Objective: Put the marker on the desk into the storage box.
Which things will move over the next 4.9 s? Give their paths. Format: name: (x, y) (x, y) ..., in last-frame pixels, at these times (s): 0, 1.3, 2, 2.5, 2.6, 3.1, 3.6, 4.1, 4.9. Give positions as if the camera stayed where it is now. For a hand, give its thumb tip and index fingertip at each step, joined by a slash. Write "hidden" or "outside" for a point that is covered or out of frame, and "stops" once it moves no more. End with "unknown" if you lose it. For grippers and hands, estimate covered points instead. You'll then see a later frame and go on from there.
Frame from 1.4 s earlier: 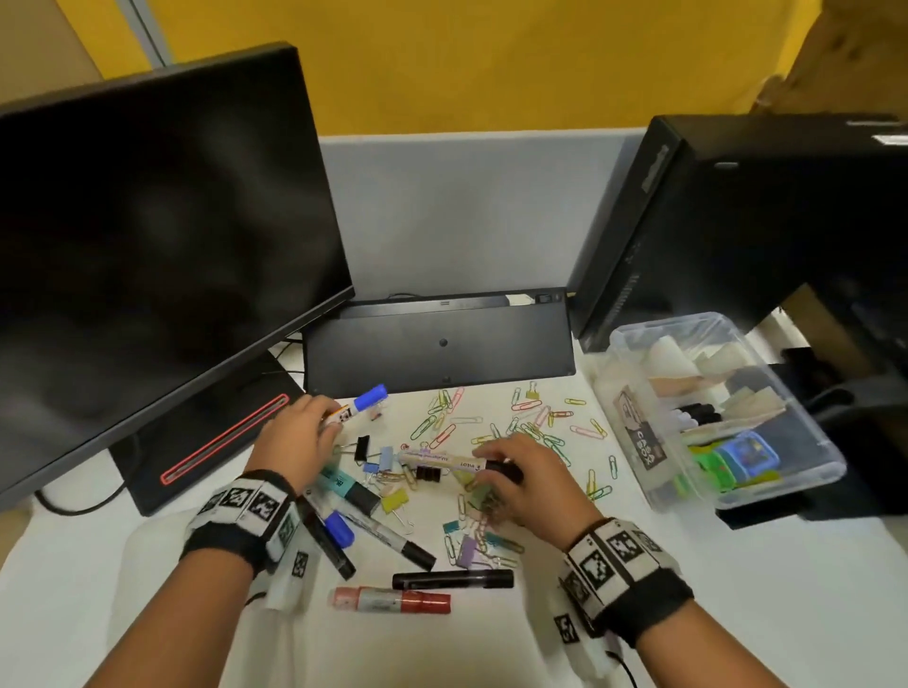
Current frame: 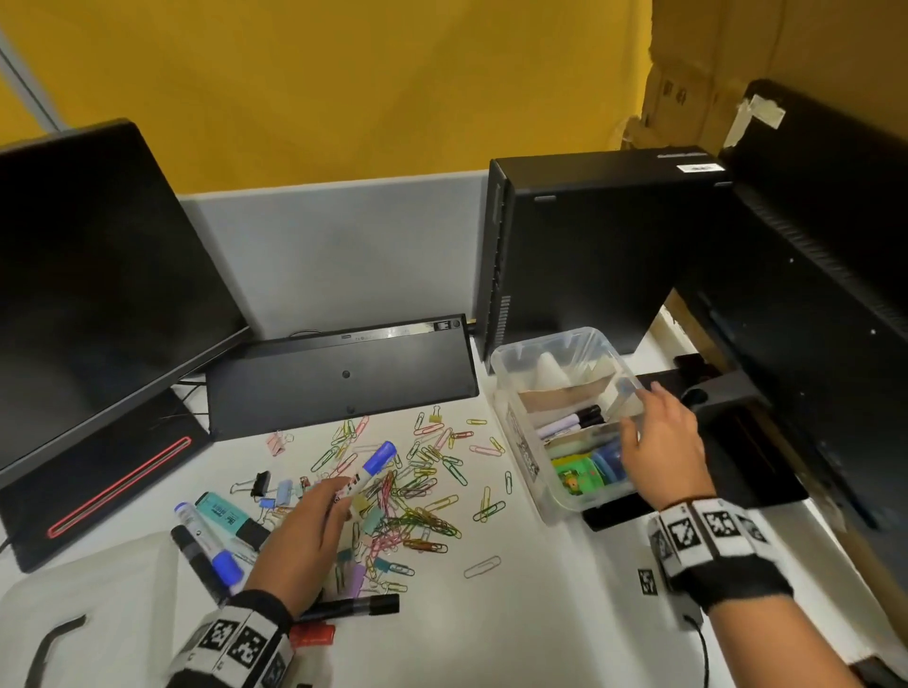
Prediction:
white marker with blue cap: (363, 472) (577, 424) stops
red marker: (301, 634) (301, 634) (301, 634) (301, 634) (273, 638) (300, 584) (579, 400) (573, 412) (573, 412)
black marker: (350, 607) (350, 607) (308, 615) (274, 612) (259, 633) (301, 569) (591, 375) (572, 384) hidden
black marker: (201, 565) (201, 565) (201, 565) (198, 582) (201, 580) (197, 561) (272, 491) (299, 495) (308, 501)
left hand: (350, 498)/(357, 480) (466, 473)/(482, 440) (181, 603)/(210, 566) (203, 588)/(223, 563) (204, 588)/(225, 559) (193, 564)/(207, 541) (273, 508)/(276, 483) (300, 513)/(300, 491) (303, 523)/(306, 496)
right hand: (626, 422)/(638, 392) (629, 443)/(657, 407) (346, 594)/(347, 582) (311, 620)/(323, 609) (293, 653)/(305, 627) (342, 569)/(341, 560) (636, 393)/(621, 383) (601, 395)/(590, 401) (602, 412)/(577, 401)

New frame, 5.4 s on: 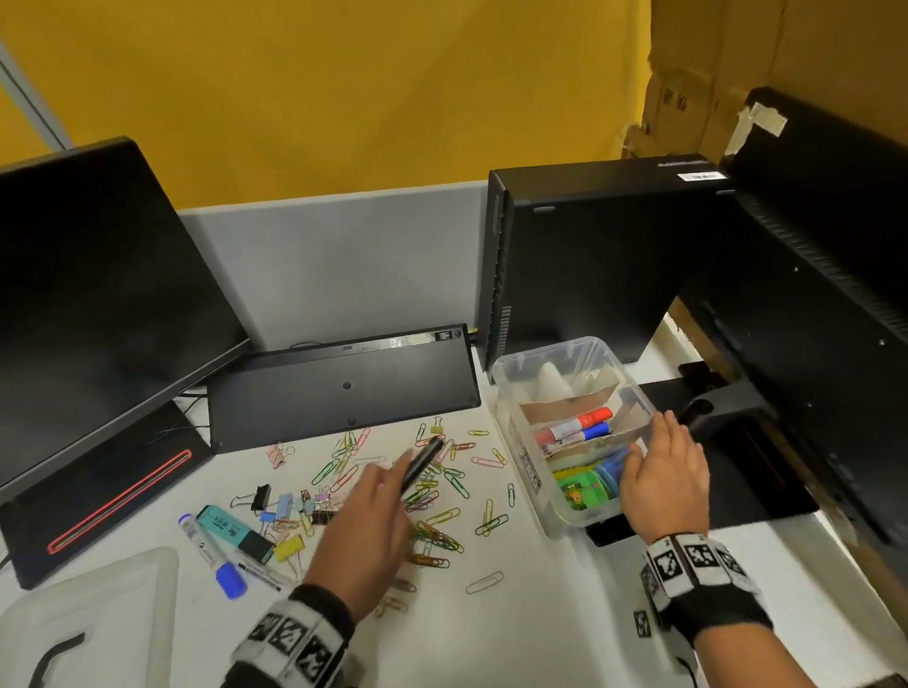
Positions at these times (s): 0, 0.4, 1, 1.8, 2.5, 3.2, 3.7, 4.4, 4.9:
black marker: (418, 465) (582, 429) hidden hidden hidden hidden hidden hidden hidden
white marker with blue cap: (211, 556) (211, 556) (211, 556) (211, 563) (211, 522) (225, 522) (300, 510) (327, 529) (559, 418)
teal highlighter: (236, 533) (236, 533) (236, 533) (236, 533) (242, 544) (253, 520) (323, 509) (352, 529) hidden
white marker with black cap: (267, 576) (267, 576) (267, 576) (278, 581) (318, 542) (456, 438) (585, 420) hidden hidden
left hand: (411, 496)/(412, 443) (559, 442)/(560, 416) (522, 459)/(552, 426) (208, 561)/(229, 537) (195, 548)/(227, 527) (254, 531)/(250, 513) (323, 517)/(319, 501) (355, 534)/(350, 518) (561, 422)/(558, 406)
right hand: (633, 449)/(659, 417) (635, 452)/(658, 418) (636, 452)/(659, 418) (294, 586)/(305, 561) (334, 551)/(328, 543) (474, 444)/(466, 435) (597, 406)/(609, 405) (626, 440)/(650, 414) (630, 456)/(654, 422)

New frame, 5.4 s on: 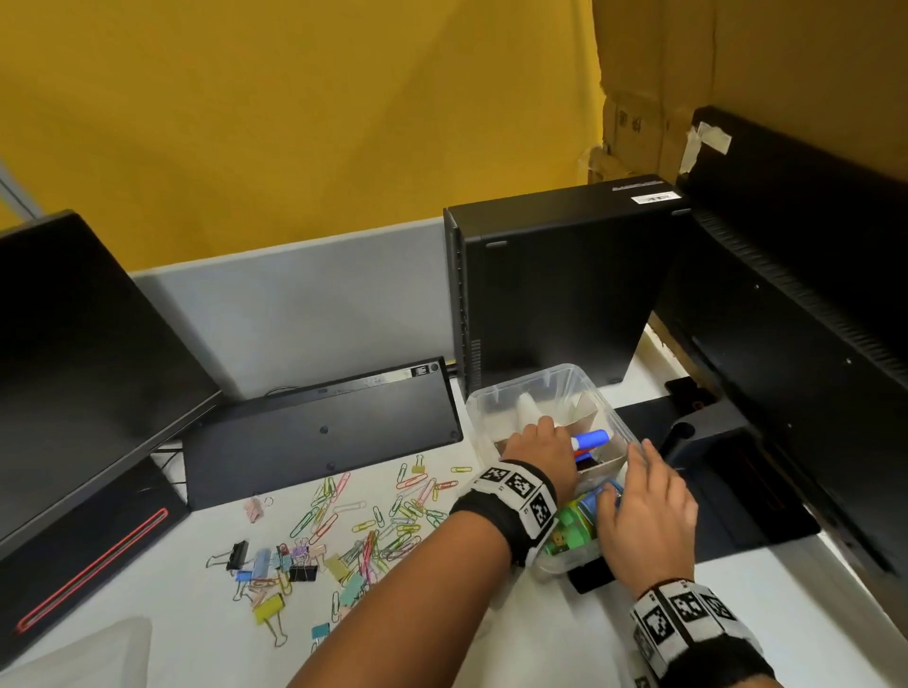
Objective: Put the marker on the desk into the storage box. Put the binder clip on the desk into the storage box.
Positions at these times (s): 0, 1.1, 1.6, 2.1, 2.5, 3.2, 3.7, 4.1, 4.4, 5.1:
white marker with blue cap: (573, 444) (557, 469) stops
yellow binder clip: (268, 609) hidden (258, 647) (250, 650) hidden hidden hidden hidden hidden hidden
mint green binder clip: (350, 590) (350, 590) (364, 588) (378, 586) hidden hidden hidden hidden hidden hidden
purple binder clip: (332, 661) (332, 661) (332, 661) (332, 661) (334, 658) (358, 596) hidden hidden hidden hidden
small teal binder clip: (321, 631) (321, 631) (321, 631) (321, 631) (321, 631) (304, 630) (274, 607) (273, 622) (317, 585) hidden
left hand: (574, 457)/(559, 437) (254, 637)/(286, 592) (243, 658)/(270, 623) (249, 648)/(257, 633) (289, 621)/(295, 618) (310, 629)/(305, 624) (279, 610)/(291, 605) (279, 628)/(292, 622) (327, 590)/(338, 585) (549, 399)/(553, 388)
right hand: (607, 495)/(634, 456) (412, 568)/(394, 541) (358, 605)/(348, 589) (379, 597)/(366, 593) (319, 687)/(336, 650) (335, 618)/(356, 599) (536, 397)/(560, 401) (548, 386)/(566, 388) (591, 444)/(602, 420) (598, 485)/(630, 447)

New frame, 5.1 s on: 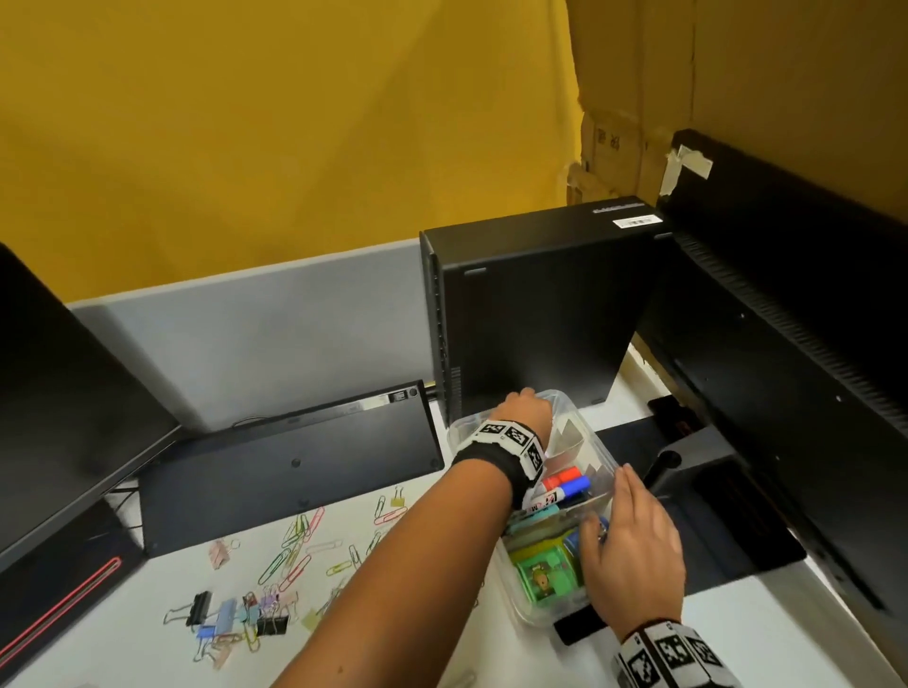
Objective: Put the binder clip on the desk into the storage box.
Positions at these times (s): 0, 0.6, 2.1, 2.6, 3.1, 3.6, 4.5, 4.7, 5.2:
black binder clip: hidden hidden (268, 624) (281, 621) (282, 652) (216, 674) (268, 630) (289, 618) (291, 632)
yellow binder clip: (308, 629) (308, 629) (308, 629) (331, 609) (356, 588) hidden hidden hidden hidden
left hand: (533, 428)/(537, 414) (404, 475)/(431, 467) (267, 675)/(277, 670) (263, 619)/(263, 598) (270, 644)/(258, 651) (192, 676)/(185, 686) (249, 644)/(241, 650) (275, 625)/(265, 635) (280, 642)/(274, 649)
right hand: (585, 520)/(616, 478) (592, 515)/(623, 470) (352, 618)/(351, 635) (318, 629)/(297, 605) (360, 568)/(347, 577) (299, 609)/(293, 580) (376, 543)/(367, 551) (504, 429)/(492, 443) (535, 413)/(541, 397)

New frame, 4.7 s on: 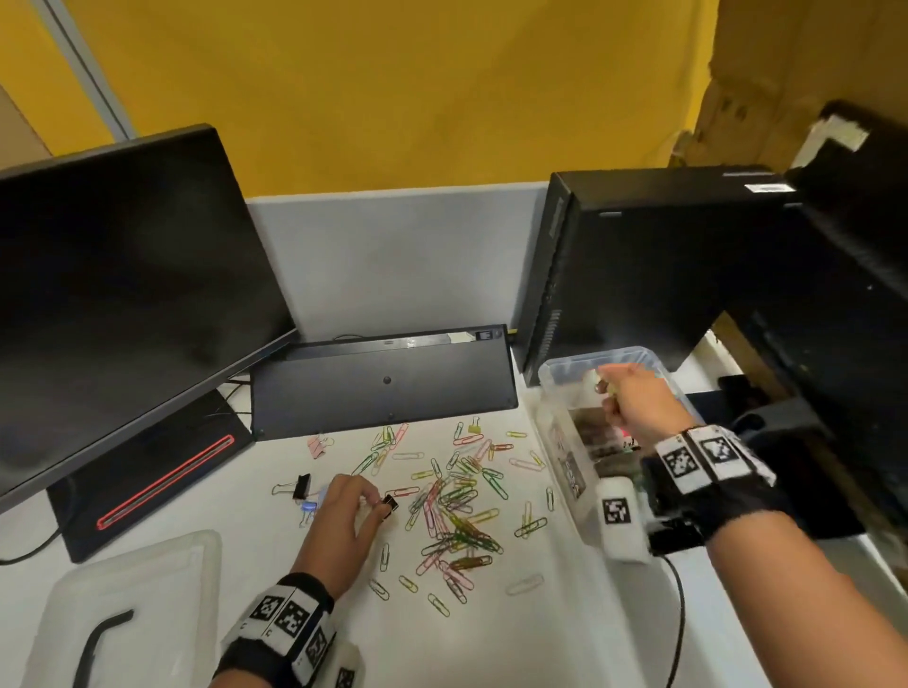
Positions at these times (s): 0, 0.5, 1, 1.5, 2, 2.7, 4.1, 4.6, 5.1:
black binder clip: (389, 504) (391, 515) (508, 447) hidden hidden hidden hidden hidden hidden
pink binder clip: (316, 447) (316, 447) (316, 447) (316, 447) (316, 447) (316, 447) (269, 498) hidden hidden
small purple binder clip: hidden hidden hidden (371, 503) (371, 503) (371, 503) (371, 503) (374, 509) (403, 497)
left hand: (386, 502)/(381, 507) (390, 516)/(386, 520) (510, 449)/(504, 450) (634, 381)/(628, 371) (650, 399)/(660, 366) (311, 567)/(330, 546) (285, 494)/(291, 486) (317, 490)/(319, 489) (347, 491)/(344, 478)
right hand: (605, 369)/(591, 380) (630, 362)/(632, 351) (663, 449)/(699, 417) (662, 450)/(695, 421) (660, 454)/(695, 420) (501, 489)/(491, 475) (410, 489)/(388, 484) (376, 507)/(384, 512) (397, 494)/(403, 510)

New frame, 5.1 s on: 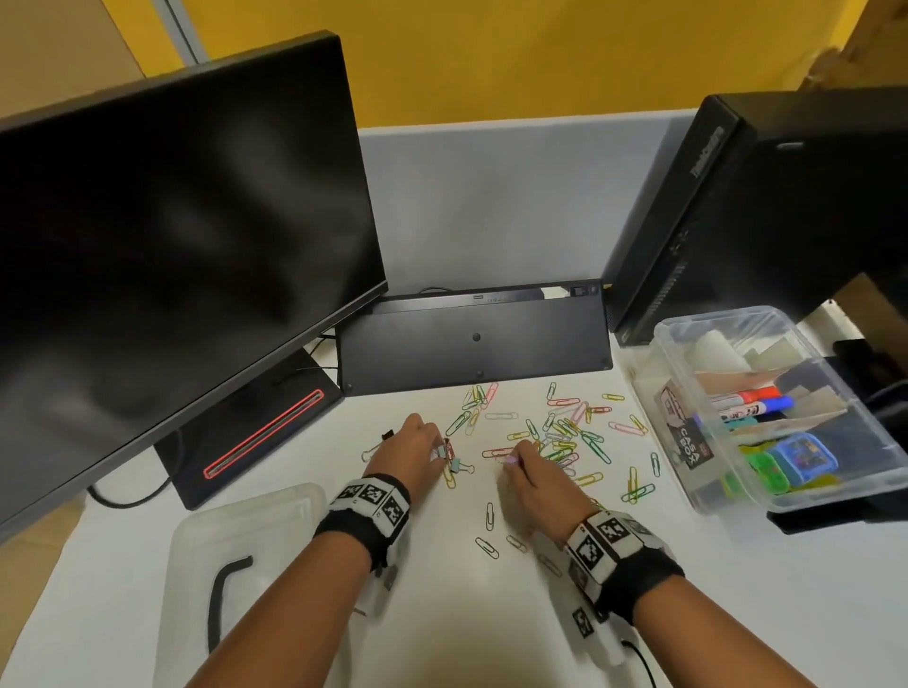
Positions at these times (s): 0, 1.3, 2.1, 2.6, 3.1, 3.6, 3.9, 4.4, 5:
small blue binder clip: (408, 463) (408, 463) (408, 463) (408, 463) (408, 463) (408, 467) (400, 471) (358, 476) hidden
small mint binder clip: (455, 465) (455, 465) (455, 465) (455, 465) (455, 465) (471, 462) (481, 459) hidden hidden
left hand: (447, 450)/(440, 437) (523, 441)/(533, 425) (768, 355)/(771, 324) (685, 397)/(701, 377) (385, 506)/(390, 480) (407, 478)/(412, 455) (410, 482)/(409, 450) (377, 472)/(384, 470) (398, 451)/(391, 426)
right hand: (506, 456)/(512, 472) (788, 346)/(777, 343) (816, 416)/(855, 387) (821, 419)/(856, 387) (549, 464)/(533, 441) (463, 469)/(456, 464) (482, 469)/(473, 447) (448, 477)/(451, 479) (430, 487)/(426, 471)

